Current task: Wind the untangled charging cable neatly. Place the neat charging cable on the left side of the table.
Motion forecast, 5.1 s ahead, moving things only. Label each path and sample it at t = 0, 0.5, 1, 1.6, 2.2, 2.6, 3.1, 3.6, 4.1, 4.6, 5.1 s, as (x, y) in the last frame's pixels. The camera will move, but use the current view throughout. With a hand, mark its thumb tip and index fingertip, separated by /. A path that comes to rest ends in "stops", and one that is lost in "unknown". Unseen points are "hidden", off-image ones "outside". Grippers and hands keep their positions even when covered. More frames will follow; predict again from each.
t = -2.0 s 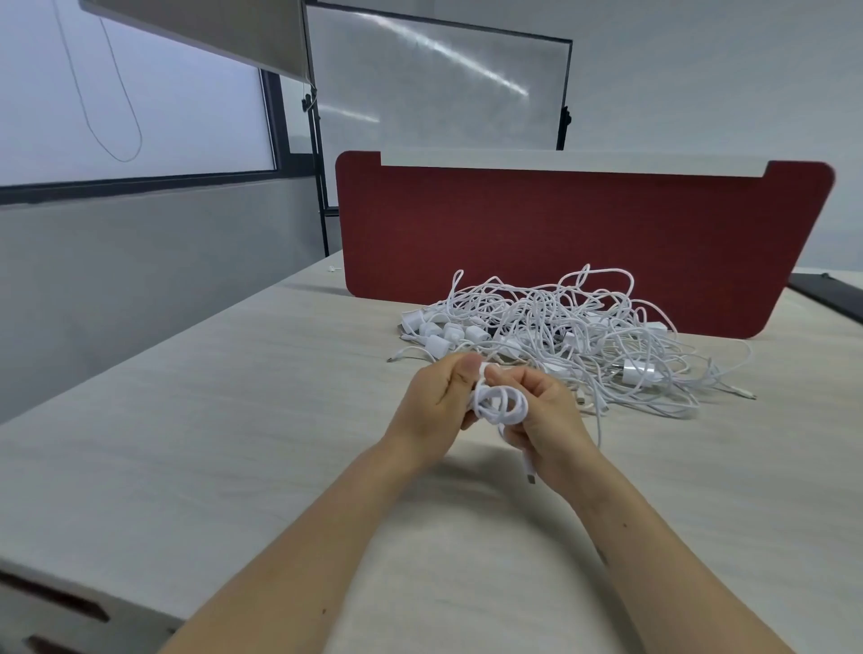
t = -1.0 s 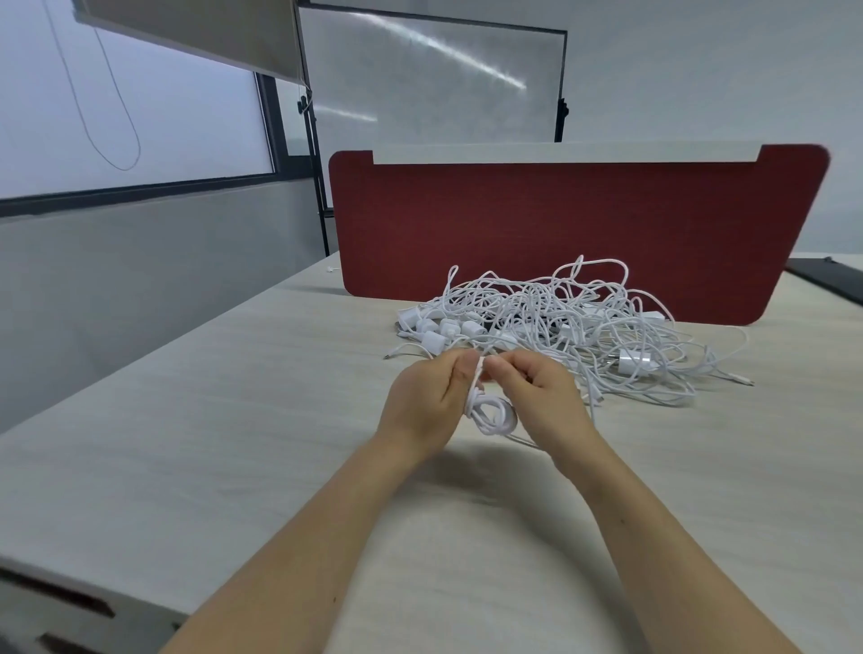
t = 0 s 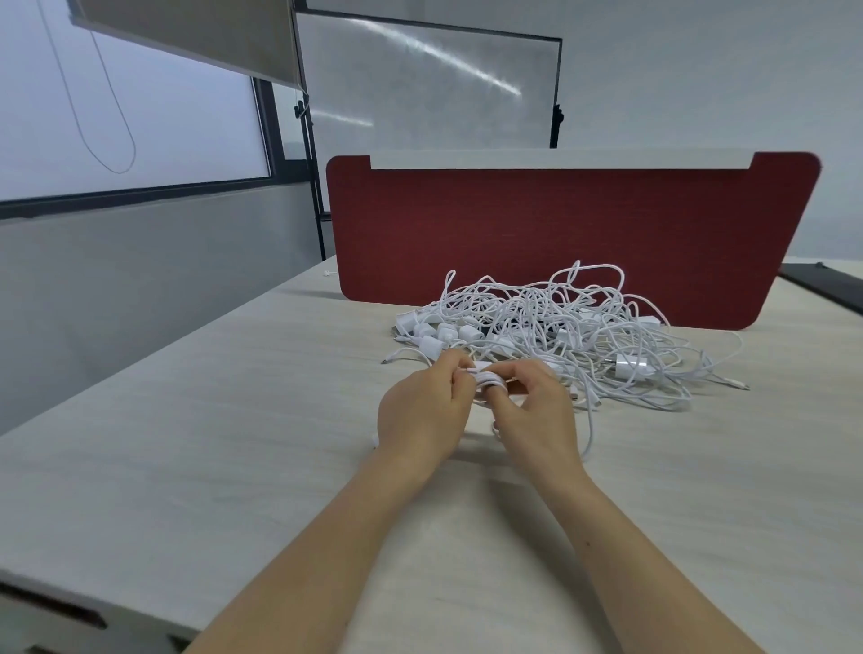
white charger with cable: (485, 382) (479, 384) (465, 385) (462, 388) (458, 405) (438, 423) (311, 398) (261, 379) (244, 372) stops
white charger with cable: (480, 373) (480, 373) (480, 373) (480, 373) (480, 373) (480, 373) (480, 373) (480, 373) (480, 373) (485, 405) (490, 443)
left hand: (457, 366)/(469, 359) (452, 360)/(452, 362) (447, 343)/(433, 369) (442, 343)/(434, 374) (446, 360)/(452, 395) (418, 428)/(437, 408) (278, 399)/(287, 384) (237, 388)/(234, 368) (339, 382)/(352, 364) (506, 390)/(503, 357) (507, 421)/(523, 430)
right hand: (487, 381)/(479, 375) (482, 385)/(478, 367) (471, 397)/(468, 370) (468, 400)/(465, 372) (465, 402)/(462, 391) (445, 430)/(439, 414) (324, 396)/(324, 389) (293, 384)/(290, 372) (400, 395)/(382, 384) (540, 429)/(526, 410) (535, 427)/(520, 408)

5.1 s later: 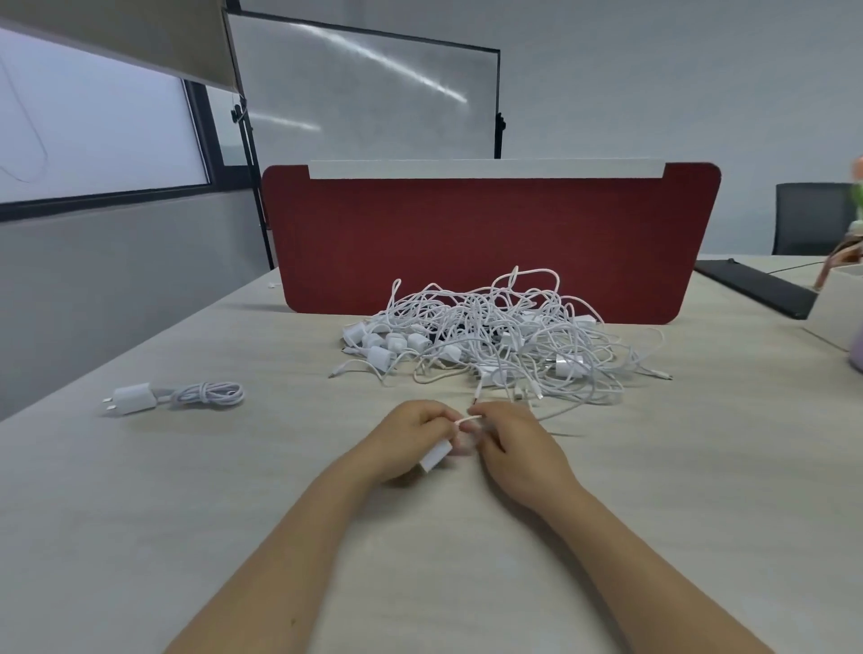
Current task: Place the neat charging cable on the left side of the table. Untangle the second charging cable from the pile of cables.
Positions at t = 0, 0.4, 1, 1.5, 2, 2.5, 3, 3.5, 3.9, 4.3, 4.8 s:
white charger with cable: (440, 450) (411, 419) (444, 475) (433, 516) (429, 475) (410, 462) (426, 475) (409, 508) (422, 500) (429, 468) (457, 488)
left hand: (453, 428)/(468, 436) (418, 397)/(425, 394) (457, 458)/(487, 449) (475, 409)/(478, 430) (400, 363)/(423, 376) (362, 364)/(379, 381) (417, 379)/(436, 401) (482, 399)/(467, 439) (440, 369)/(470, 381) (386, 354)/(402, 380) (502, 391)/(495, 390)
right hand: (481, 431)/(467, 413) (495, 398)/(494, 405) (528, 383)/(514, 404) (488, 413)/(477, 415) (475, 429)/(479, 437) (500, 422)/(499, 428) (486, 405)/(475, 398) (487, 406)/(481, 406) (489, 420)/(489, 431) (512, 414)/(509, 421) (526, 379)/(517, 380)

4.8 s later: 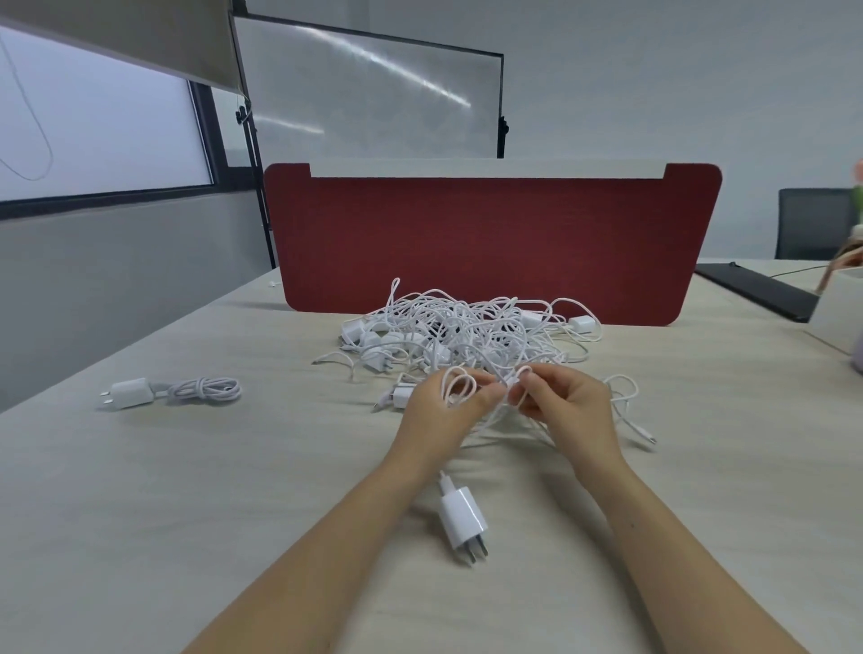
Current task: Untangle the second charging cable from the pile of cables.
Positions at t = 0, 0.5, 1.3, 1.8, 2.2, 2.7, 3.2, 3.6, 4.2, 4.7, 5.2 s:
white charger with cable: (452, 485) (490, 457) (471, 480) (478, 463) (464, 438) (493, 483) (487, 468) (478, 455) (495, 476) (485, 453) (462, 454)
left hand: (498, 387)/(491, 387) (532, 356)/(539, 375) (546, 387)/(534, 382) (517, 343)/(492, 371) (472, 307)/(488, 328) (540, 397)/(532, 390) (511, 351)/(503, 379) (502, 325)/(512, 333) (536, 401)/(525, 397) (527, 322)/(526, 356) (481, 369)/(478, 361)
right hand: (523, 376)/(514, 377) (527, 375)/(527, 379) (549, 334)/(539, 342) (531, 382)/(506, 371) (529, 387)/(523, 396) (531, 354)/(530, 374) (525, 398)/(509, 378) (532, 367)/(519, 376) (566, 338)/(546, 334) (508, 388)/(507, 407) (521, 409)/(515, 374)

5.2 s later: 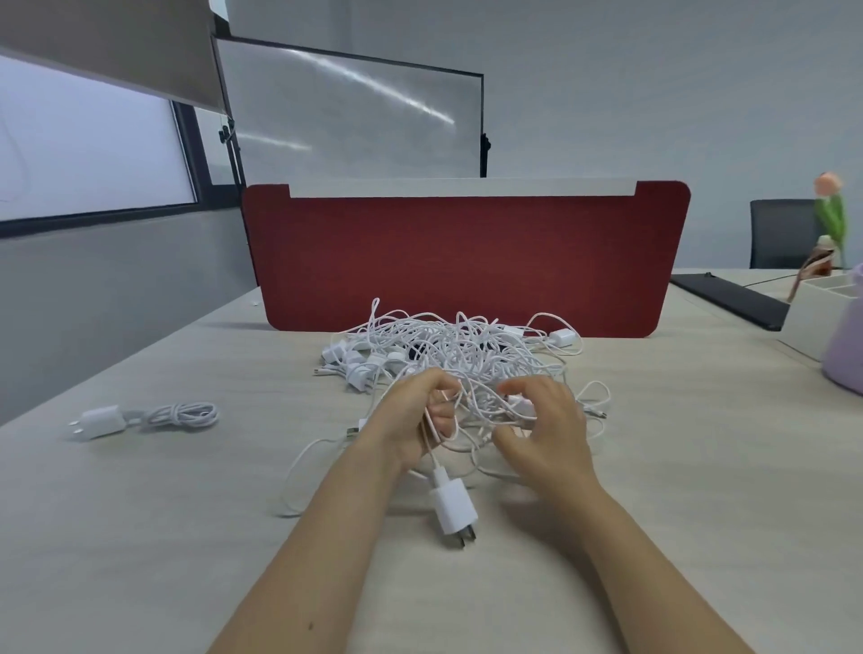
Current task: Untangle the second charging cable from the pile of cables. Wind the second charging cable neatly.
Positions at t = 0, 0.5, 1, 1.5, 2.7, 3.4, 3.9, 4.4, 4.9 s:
white charger with cable: (442, 476) (397, 479) (426, 496) (420, 503) (406, 473) (389, 476) (413, 497) (410, 502) (385, 481)
tangled pile of white charging cables: (452, 359) (453, 365) (475, 363) stops
left hand: (459, 389)/(457, 380) (416, 402)/(412, 399) (448, 412)/(464, 433) (435, 376)/(452, 407) (381, 371)/(399, 373) (367, 391)/(401, 391) (408, 386)/(432, 425) (400, 378)/(426, 404) (345, 385)/(355, 400)
right hand: (499, 428)/(494, 393) (422, 450)/(421, 417) (504, 419)/(507, 406) (410, 465)/(417, 459) (469, 406)/(478, 399) (422, 435)/(444, 446) (477, 382)/(469, 407) (458, 423)/(454, 444) (447, 436)/(464, 450)

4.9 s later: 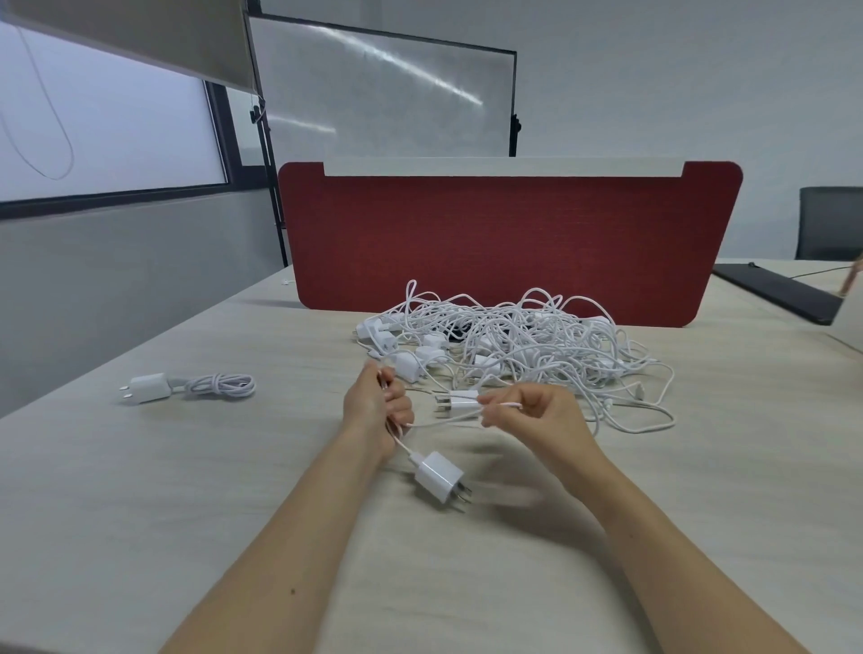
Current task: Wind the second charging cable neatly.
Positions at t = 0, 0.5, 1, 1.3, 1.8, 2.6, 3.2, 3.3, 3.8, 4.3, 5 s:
white charger with cable: (419, 456) (449, 480) (442, 476) (438, 467) (417, 455) (432, 473) (429, 455) (430, 453) (428, 474) (435, 489) (435, 468)
left hand: (379, 362)/(389, 376) (473, 367)/(479, 429) (461, 365)/(470, 401) (426, 352)/(471, 364) (370, 350)/(379, 376) (480, 363)/(477, 430) (407, 347)/(440, 356) (400, 349)/(425, 359) (446, 361)/(448, 405) (504, 389)/(487, 438) (409, 354)/(423, 379)
right hand: (482, 414)/(499, 429) (489, 388)/(506, 416) (512, 370)/(522, 401) (503, 392)/(484, 403) (477, 421)/(501, 443) (487, 396)/(500, 415) (484, 408)/(471, 425) (474, 415)/(478, 447) (499, 385)/(482, 403) (491, 386)/(492, 404) (469, 445)/(490, 452)

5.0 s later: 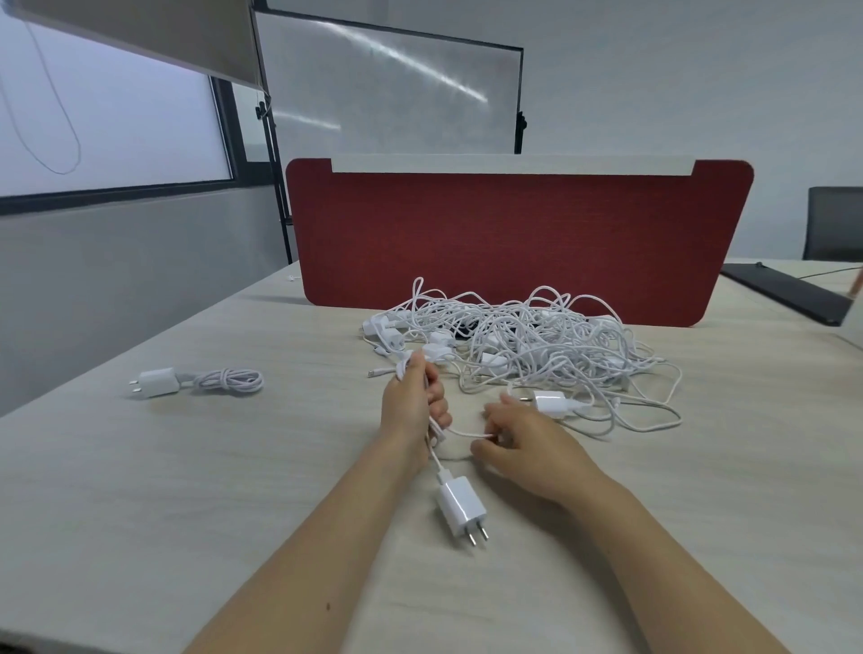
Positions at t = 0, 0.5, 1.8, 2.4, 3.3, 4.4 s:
white charger with cable: (442, 465) (433, 469) (444, 443) (440, 460) (457, 475) (471, 439)
left hand: (417, 351)/(432, 376) (427, 365)/(431, 386) (421, 339)/(456, 359) (423, 350)/(434, 379) (513, 434)/(503, 425) (475, 418)/(508, 423)
right hand: (476, 442)/(498, 450) (504, 441)/(518, 451) (491, 404)/(488, 423) (515, 401)/(523, 410) (505, 405)/(478, 394) (501, 388)/(503, 369)

